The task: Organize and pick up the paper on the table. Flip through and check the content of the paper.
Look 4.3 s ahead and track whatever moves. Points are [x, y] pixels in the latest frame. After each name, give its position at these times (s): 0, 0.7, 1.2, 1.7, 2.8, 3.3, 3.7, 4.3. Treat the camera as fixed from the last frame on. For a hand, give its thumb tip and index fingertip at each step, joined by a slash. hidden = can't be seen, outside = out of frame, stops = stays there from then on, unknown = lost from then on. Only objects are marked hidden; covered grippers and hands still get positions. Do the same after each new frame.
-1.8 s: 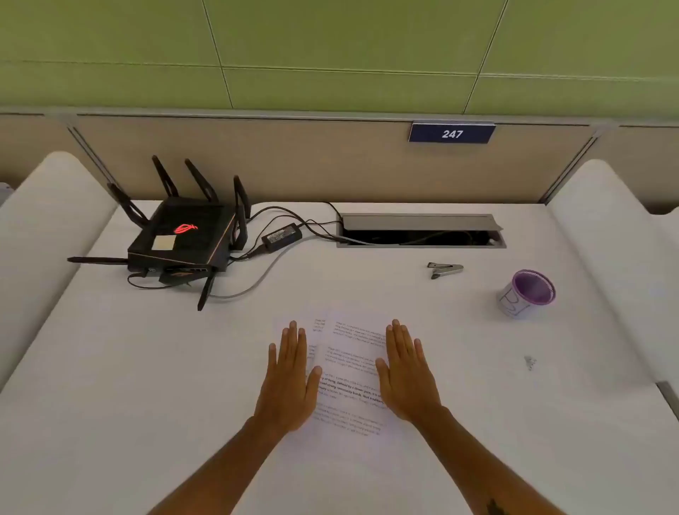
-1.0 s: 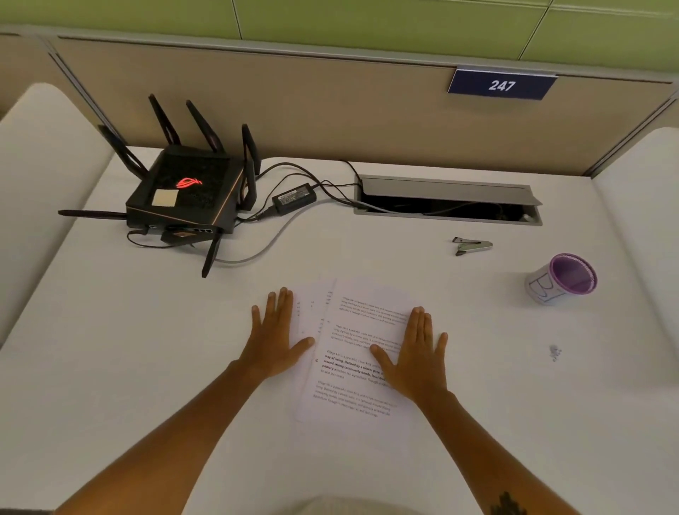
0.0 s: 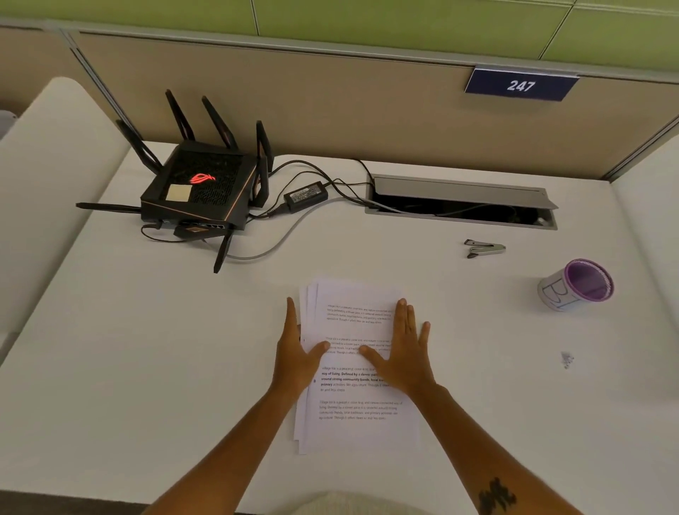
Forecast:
stack of printed paper sheets: [355, 363] [368, 314] [376, 312] [361, 321] [355, 317] [364, 325] [359, 329] [360, 313]
left hand: [328, 340]/[289, 297] [329, 303]/[315, 285] [336, 311]/[315, 288] [326, 323]/[322, 317] [290, 308]/[276, 293] [302, 338]/[294, 328] [299, 342]/[294, 335] [325, 353]/[312, 336]
right hand: [362, 343]/[403, 302] [407, 312]/[414, 300] [409, 326]/[421, 304] [405, 334]/[405, 326] [426, 323]/[424, 314] [415, 349]/[421, 337] [412, 351]/[416, 341] [387, 335]/[396, 313]

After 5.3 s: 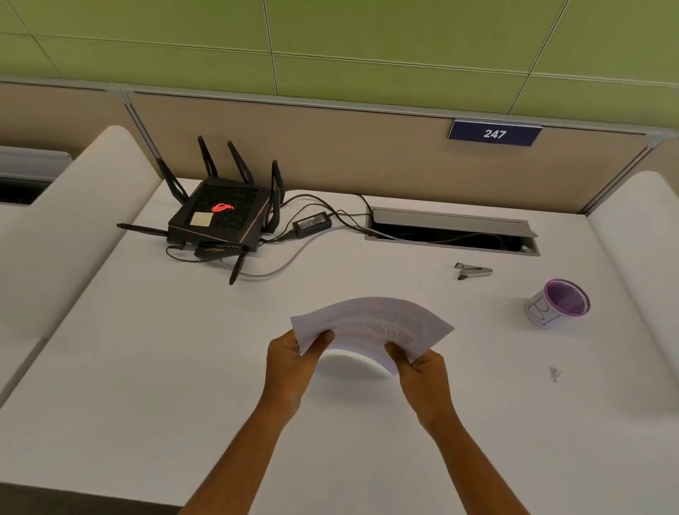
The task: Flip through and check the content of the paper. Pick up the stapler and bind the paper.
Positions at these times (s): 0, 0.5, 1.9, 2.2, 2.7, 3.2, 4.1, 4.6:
stack of printed paper sheets: [371, 328] [332, 306] [355, 338] [356, 340] [359, 340] [373, 363] [370, 346] [368, 337]
left hand: [328, 332]/[323, 321] [304, 320]/[301, 309] [301, 345]/[294, 333] [300, 343]/[294, 334] [305, 329]/[280, 298] [345, 298]/[352, 296] [339, 302]/[346, 300] [342, 294]/[347, 290]
right hand: [393, 347]/[392, 340] [388, 352]/[390, 342] [408, 356]/[406, 349] [405, 353]/[407, 342] [412, 309]/[405, 312] [401, 312]/[396, 310] [420, 282]/[420, 280] [467, 283]/[465, 255]

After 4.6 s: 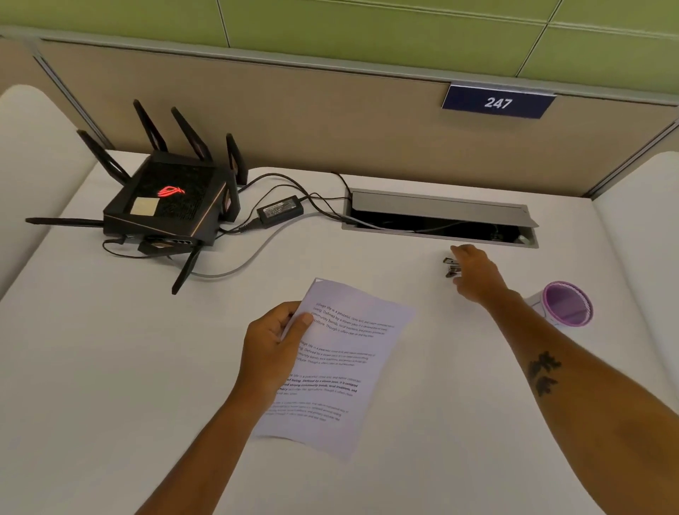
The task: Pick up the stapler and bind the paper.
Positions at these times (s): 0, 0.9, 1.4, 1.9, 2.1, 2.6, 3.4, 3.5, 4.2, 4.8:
stack of printed paper sheets: [334, 366] [334, 377] [324, 401] [317, 429] [313, 436] [305, 449] [294, 454] [294, 456] [298, 451] [301, 444]
small metal stapler: [454, 268] [430, 263] [369, 296] [347, 334] [343, 343] [339, 352] [334, 359] [335, 360] [330, 356] [399, 323]
left hand: [303, 313]/[311, 306] [312, 318]/[318, 316] [310, 333]/[316, 333] [307, 356]/[313, 353] [307, 361]/[312, 361] [305, 366]/[311, 366] [305, 367]/[311, 367] [305, 367]/[311, 368] [302, 366]/[308, 367] [287, 367]/[297, 365]
right hand: [456, 282]/[456, 249] [422, 251]/[416, 250] [355, 314]/[351, 285] [332, 351]/[328, 313] [330, 358]/[325, 323] [327, 367]/[325, 335] [324, 372]/[320, 348] [325, 372]/[320, 349] [325, 364]/[317, 335] [388, 322]/[381, 306]

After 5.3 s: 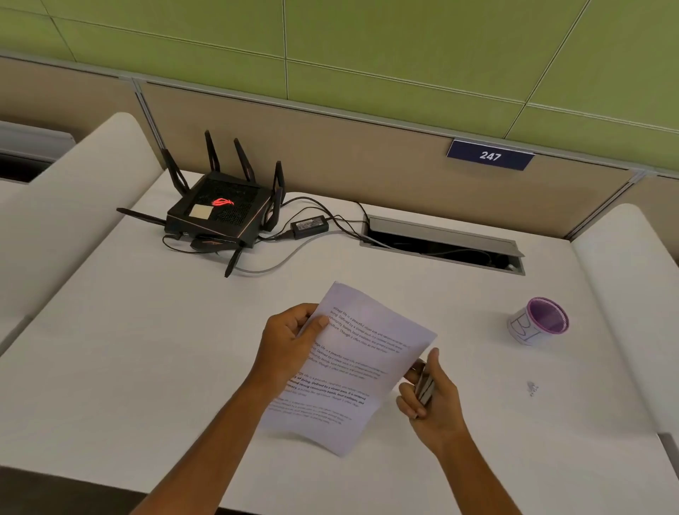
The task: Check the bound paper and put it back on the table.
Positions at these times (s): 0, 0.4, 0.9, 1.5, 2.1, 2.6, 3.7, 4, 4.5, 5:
stack of printed paper sheets: [346, 368] [365, 360] [387, 331] [385, 302] [378, 304] [357, 365] [348, 305] [342, 293] stops
small metal stapler: [425, 387] [454, 375] [443, 368] [442, 344] [434, 341] [473, 366] [410, 317] [397, 302] [390, 300] [394, 295]
left hand: [323, 315]/[329, 313] [328, 304]/[335, 299] [376, 326]/[371, 298] [379, 350]/[360, 297] [353, 345]/[342, 304] [315, 328]/[319, 316] [313, 295]/[308, 276] [312, 284]/[309, 267] [311, 286]/[304, 269] [313, 283]/[303, 269]
right hand: [430, 351]/[404, 362] [425, 354]/[422, 359] [410, 335]/[418, 319] [404, 314]/[398, 327] [394, 319]/[384, 333] [438, 348]/[442, 340] [390, 311]/[391, 311] [381, 297]/[382, 300] [374, 296]/[379, 303] [383, 292]/[391, 290]

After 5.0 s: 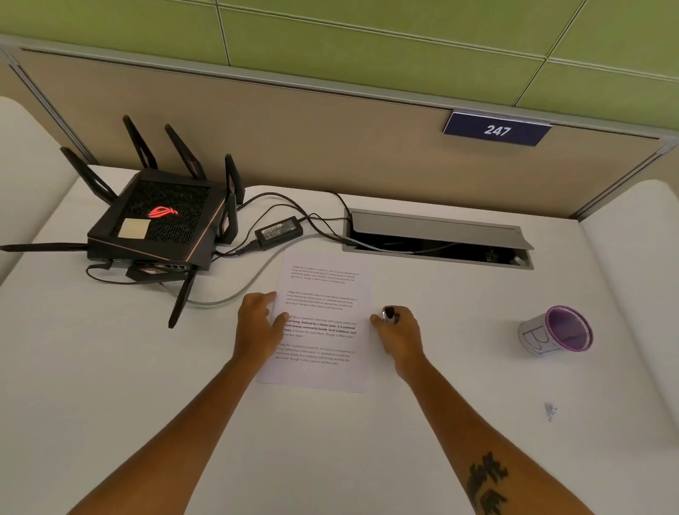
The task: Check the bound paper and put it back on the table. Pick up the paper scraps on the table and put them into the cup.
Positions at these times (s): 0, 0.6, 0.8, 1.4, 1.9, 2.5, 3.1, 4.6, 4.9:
small metal stapler: [388, 315] [439, 284] [441, 277] [444, 277] stops
left hand: [288, 312]/[274, 293] [295, 355]/[275, 322] [303, 359]/[279, 327] [307, 365]/[280, 335] [361, 356]/[329, 314] [495, 352]/[464, 300] [537, 399]/[509, 345] [498, 407]/[480, 366] [501, 407]/[481, 367]
right hand: [375, 315]/[384, 309] [443, 293]/[436, 277] [452, 287]/[439, 269] [446, 287]/[443, 261] [468, 297]/[486, 269] [576, 335]/[599, 302] [614, 410]/[629, 385] [571, 437]/[557, 431] [569, 440]/[557, 431]

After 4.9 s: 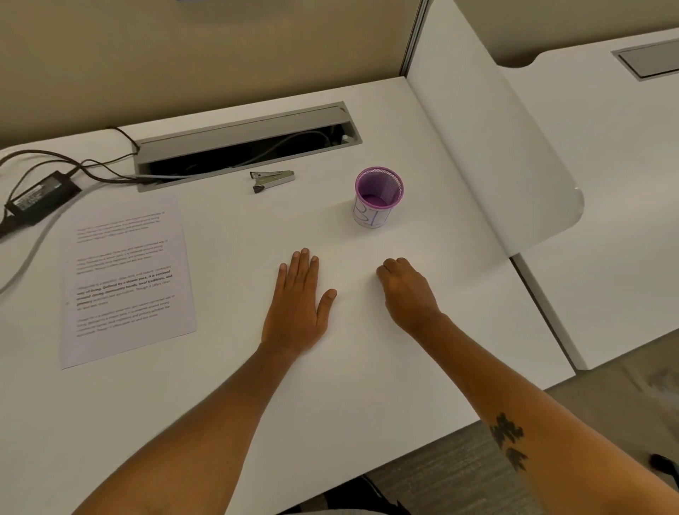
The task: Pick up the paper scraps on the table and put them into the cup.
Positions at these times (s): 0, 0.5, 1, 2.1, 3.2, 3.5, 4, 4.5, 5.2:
tiny paper scraps: [383, 276] [404, 254] [387, 187] [383, 272] [383, 272] [383, 272] [376, 268] [375, 268] [398, 206]
right hand: [405, 292]/[391, 289] [405, 256]/[405, 246] [388, 187]/[388, 177] [424, 251]/[409, 235] [384, 305]/[405, 276] [377, 297]/[393, 270] [377, 271]/[380, 265] [383, 267]/[382, 272] [403, 201]/[404, 219]

